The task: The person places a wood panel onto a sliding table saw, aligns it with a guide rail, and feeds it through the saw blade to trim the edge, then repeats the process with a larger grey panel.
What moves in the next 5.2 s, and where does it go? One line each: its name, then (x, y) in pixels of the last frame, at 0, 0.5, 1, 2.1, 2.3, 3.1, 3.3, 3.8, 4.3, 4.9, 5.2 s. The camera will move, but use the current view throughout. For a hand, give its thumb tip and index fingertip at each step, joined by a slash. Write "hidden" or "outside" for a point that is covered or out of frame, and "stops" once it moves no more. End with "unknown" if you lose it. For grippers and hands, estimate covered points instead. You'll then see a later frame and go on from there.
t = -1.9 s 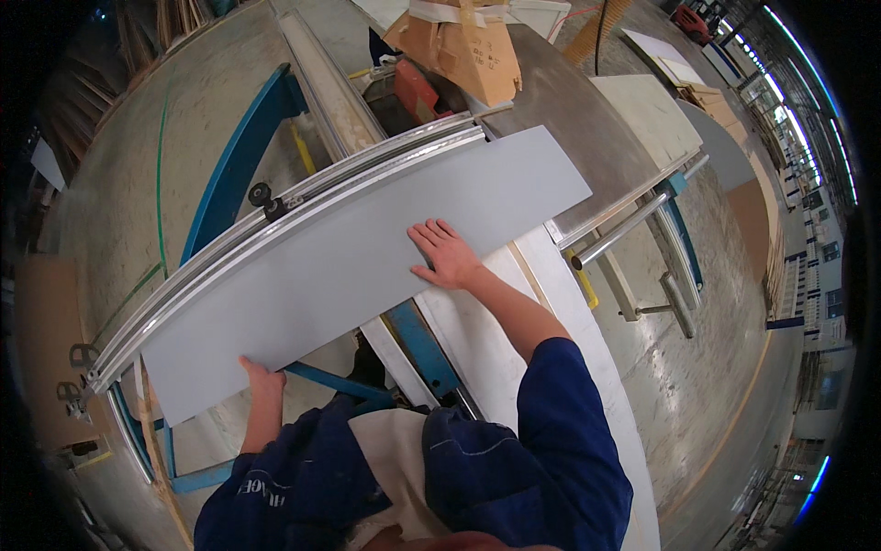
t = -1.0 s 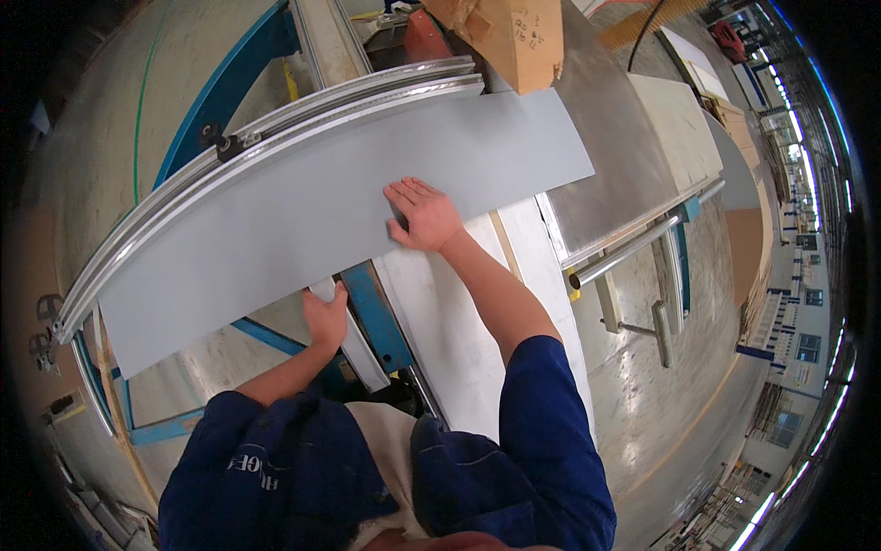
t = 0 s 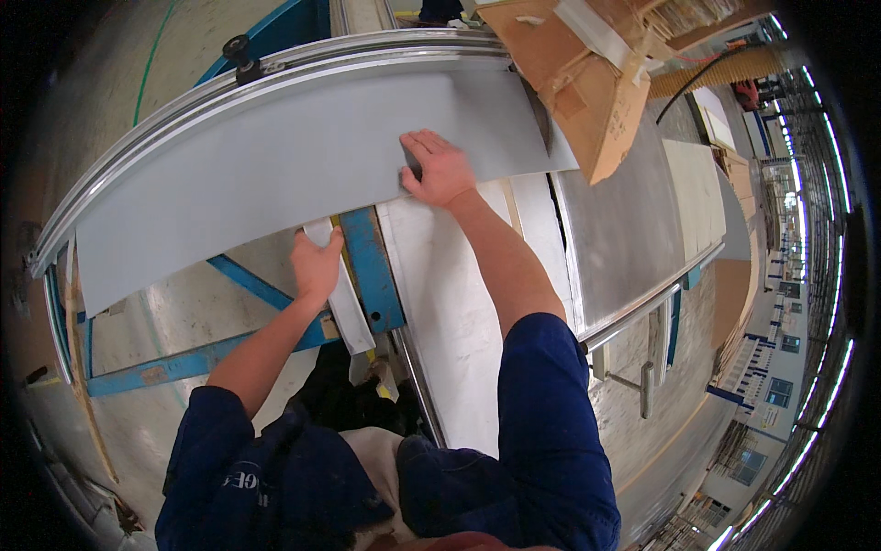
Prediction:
long grey laminated panel: (324, 158) (289, 146) (276, 167) (327, 242) (328, 251) (262, 292) (264, 288) (235, 332) (239, 433) (475, 507) (498, 471)
sliding saw table with fence and blue outrigger: (461, 303) (488, 289) (506, 312) (513, 385) (510, 407) (509, 511) stops
left hand: (339, 230)/(315, 235) (349, 208)/(324, 220) (362, 227)/(336, 238) (180, 316)/(190, 306) (170, 321)/(179, 306) (180, 344)/(193, 332) (172, 339)/(188, 328) (147, 375)/(154, 359) (147, 392)/(160, 374) (455, 489)/(444, 452) (461, 477)/(468, 455)
right hand: (406, 169)/(407, 138) (426, 146)/(426, 117) (430, 191)/(439, 156) (428, 291)/(442, 259) (431, 299)/(448, 266) (360, 343)/(384, 302) (355, 349)/(365, 299) (310, 359)/(294, 335) (375, 492)/(368, 482) (501, 535)/(518, 536) (539, 495)/(554, 490)

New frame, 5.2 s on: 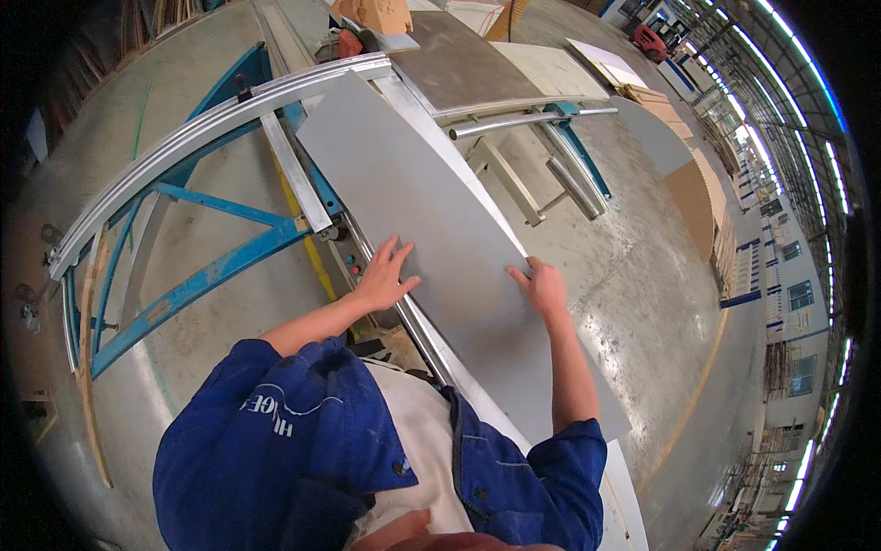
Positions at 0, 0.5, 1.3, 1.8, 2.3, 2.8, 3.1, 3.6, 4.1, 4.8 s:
long grey laminated panel: (443, 248) (444, 261) (470, 211) (469, 213) (488, 250) (483, 255) (495, 255) (473, 238) (463, 235) (449, 205)
sliding saw table with fence and blue outrigger: (482, 289) (482, 289) (482, 289) (482, 289) (478, 328) (469, 323) (486, 328) (462, 306) (462, 298) (443, 256)
left hand: (416, 279)/(408, 245) (423, 269)/(411, 240) (447, 195)/(439, 172) (433, 199)/(432, 174) (363, 231)/(346, 262) (358, 233)/(344, 262) (363, 233)/(355, 265) (357, 232)/(338, 261) (356, 226)/(336, 254) (344, 201)/(322, 228)
right hand: (510, 272)/(528, 270) (560, 434)/(577, 440) (569, 384)/(588, 390) (567, 375)/(587, 382) (540, 384)/(563, 365) (530, 396)/(551, 369) (532, 394)/(552, 369) (521, 396)/(541, 373) (516, 393)/(534, 367) (509, 358)/(518, 335)

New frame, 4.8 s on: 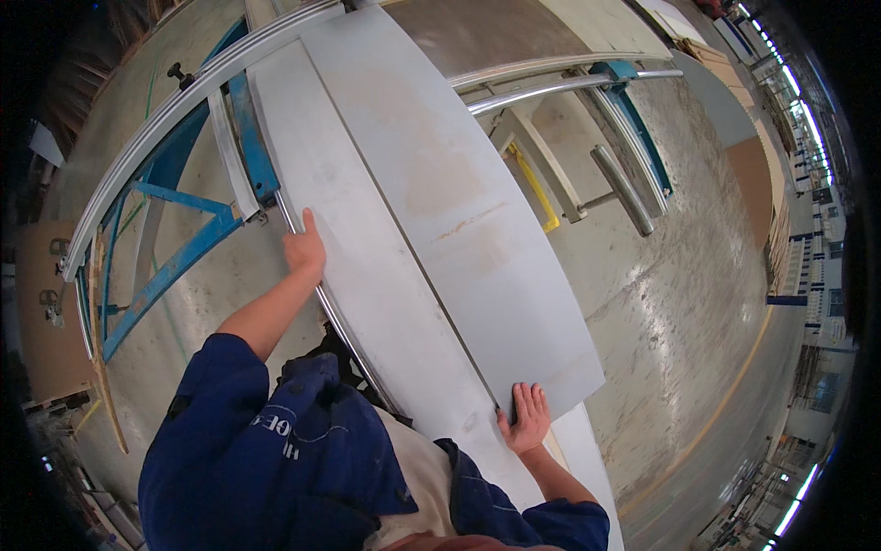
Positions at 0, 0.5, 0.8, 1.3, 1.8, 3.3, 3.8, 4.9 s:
long grey laminated panel: (447, 204) (436, 165) (419, 143) (422, 170) (405, 143) (335, 40) (319, 25) (301, 9)
sliding saw table with fence and blue outrigger: (413, 303) (412, 270) (402, 243) (396, 266) (367, 212) (323, 109) (311, 90) (296, 63)
left hand: (309, 210)/(294, 238) (290, 173)/(284, 198) (321, 253)/(322, 261) (326, 277)/(334, 282) (294, 229)/(301, 237) (260, 125)/(269, 140) (252, 105)/(260, 119) (244, 76)/(251, 90)
right hand: (501, 412)/(517, 386) (485, 363)/(501, 333) (465, 317)/(477, 290) (431, 272)/(441, 246) (401, 216)/(407, 196) (340, 102)/(346, 89) (323, 76)/(326, 65) (303, 46)/(308, 38)

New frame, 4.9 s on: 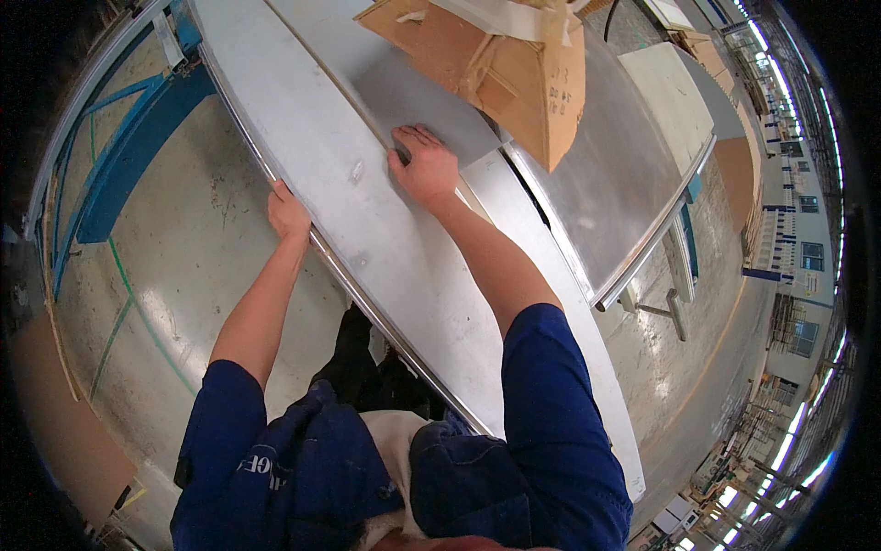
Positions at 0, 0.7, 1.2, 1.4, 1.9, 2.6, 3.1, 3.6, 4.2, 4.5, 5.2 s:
long grey laminated panel: (372, 69) (345, 74) (391, 141) (418, 175) (478, 284) (537, 344) (562, 387) (566, 401) (569, 380) (581, 366) (596, 378)
sliding saw table with fence and blue outrigger: (344, 138) (344, 151) (385, 170) (413, 194) (480, 347) (536, 442) (567, 466) (556, 440) (550, 431) stops
left hand: (276, 181)/(286, 192) (280, 170)/(289, 184) (305, 201)/(314, 213) (326, 226)/(330, 236) (372, 336)/(373, 337) (307, 454)/(300, 451) (429, 413)/(424, 405) (526, 423)/(528, 409) (539, 372)/(536, 358) (557, 365)/(553, 347) (560, 359)/(563, 341)
right hand: (394, 152)/(397, 133) (368, 201)/(362, 169) (485, 348)/(481, 321) (513, 394)/(517, 369) (499, 422)/(522, 404) (551, 457)/(570, 449) (562, 471)/(577, 464) (593, 469)/(593, 470) (571, 452)/(572, 449) (583, 445)/(585, 442) (592, 444)/(595, 442)

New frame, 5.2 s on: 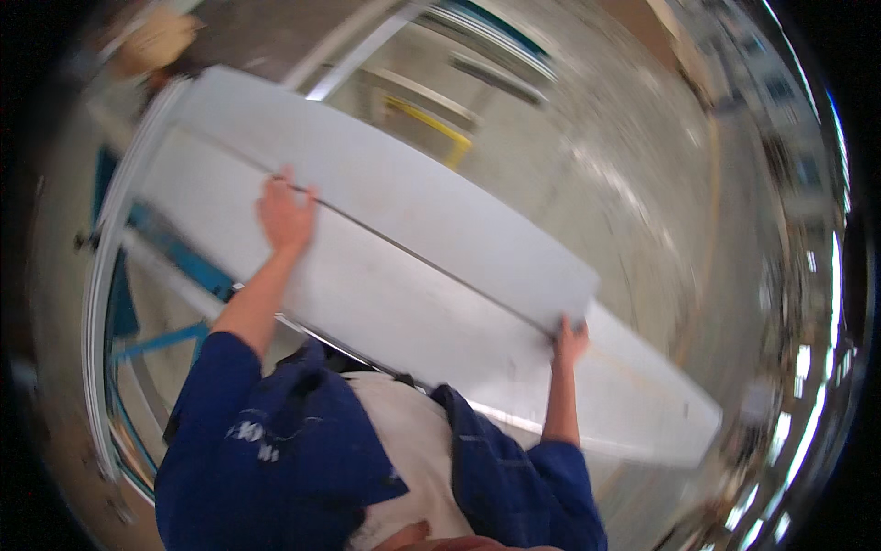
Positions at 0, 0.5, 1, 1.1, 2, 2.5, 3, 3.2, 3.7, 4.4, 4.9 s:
long grey laminated panel: (413, 193) (417, 196) (384, 184) (378, 180) (335, 164) (319, 149) (290, 149) (279, 145) (236, 128) (202, 119) (183, 119)
sliding saw table with fence and blue outrigger: (420, 303) (420, 303) (420, 303) (402, 285) (355, 254) (352, 247) (320, 240) (303, 234) (261, 209) (213, 193) (205, 183)
left hand: (316, 189)/(289, 166) (313, 192)/(288, 175) (311, 189)/(284, 172) (308, 187)/(281, 171) (263, 168)/(244, 156) (252, 273)/(239, 296) (229, 261)/(233, 292) (219, 252)/(222, 284) (192, 231)/(193, 259) (158, 209)/(161, 233) (145, 200)/(147, 226)
right hand: (567, 317)/(576, 316) (586, 319)/(599, 332) (589, 320)/(603, 333) (587, 321)/(600, 332) (550, 297)/(570, 310) (470, 251)/(492, 263) (395, 228)/(422, 240) (372, 215)/(399, 225) (324, 184)/(347, 189) (268, 159)/(281, 160) (229, 151)/(243, 154)

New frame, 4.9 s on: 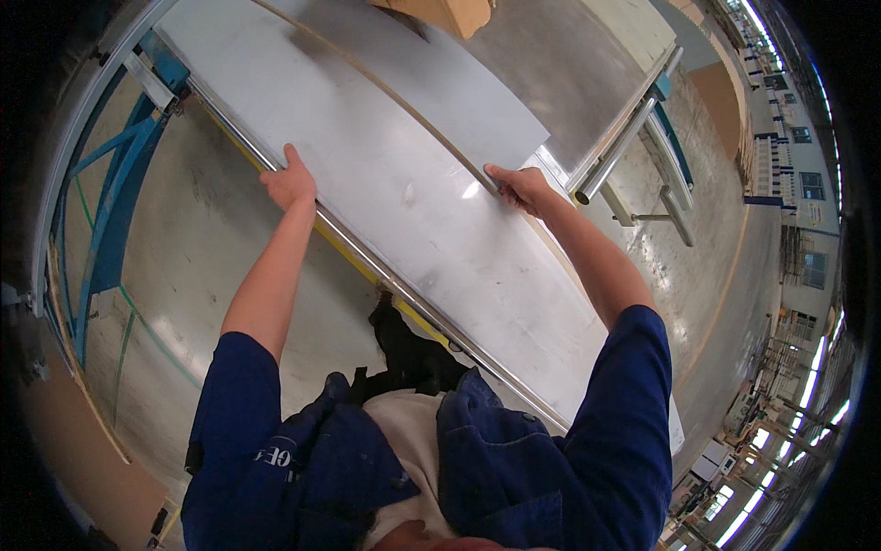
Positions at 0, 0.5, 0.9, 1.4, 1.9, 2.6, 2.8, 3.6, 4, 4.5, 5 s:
long grey laminated panel: (406, 62) (376, 41) (330, 21) (315, 10) (283, 31) (345, 90) (376, 108) (478, 199) (524, 250) (563, 310) (584, 281)
sliding saw table with fence and blue outrigger: (385, 152) (353, 127) (334, 108) (325, 93) (304, 88) (348, 106) (380, 126) (489, 280) (549, 342) (566, 351) (567, 345)
left hand: (289, 145)/(274, 177) (251, 121)/(251, 149) (223, 113)/(239, 130) (214, 98)/(229, 115) (217, 95)/(232, 111) (245, 113)/(264, 129) (266, 130)/(283, 145) (312, 358)/(307, 361) (343, 341)/(339, 339) (532, 325)/(519, 305) (570, 292)/(547, 266)
right hand: (484, 169)/(503, 186) (440, 127)/(460, 145) (406, 99)/(427, 114) (377, 82)/(397, 100) (329, 117)/(353, 66) (483, 288)/(499, 231) (516, 312)/(552, 280) (594, 369)/(605, 378) (613, 396)/(621, 403) (616, 412)/(618, 417) (627, 387)/(626, 387)

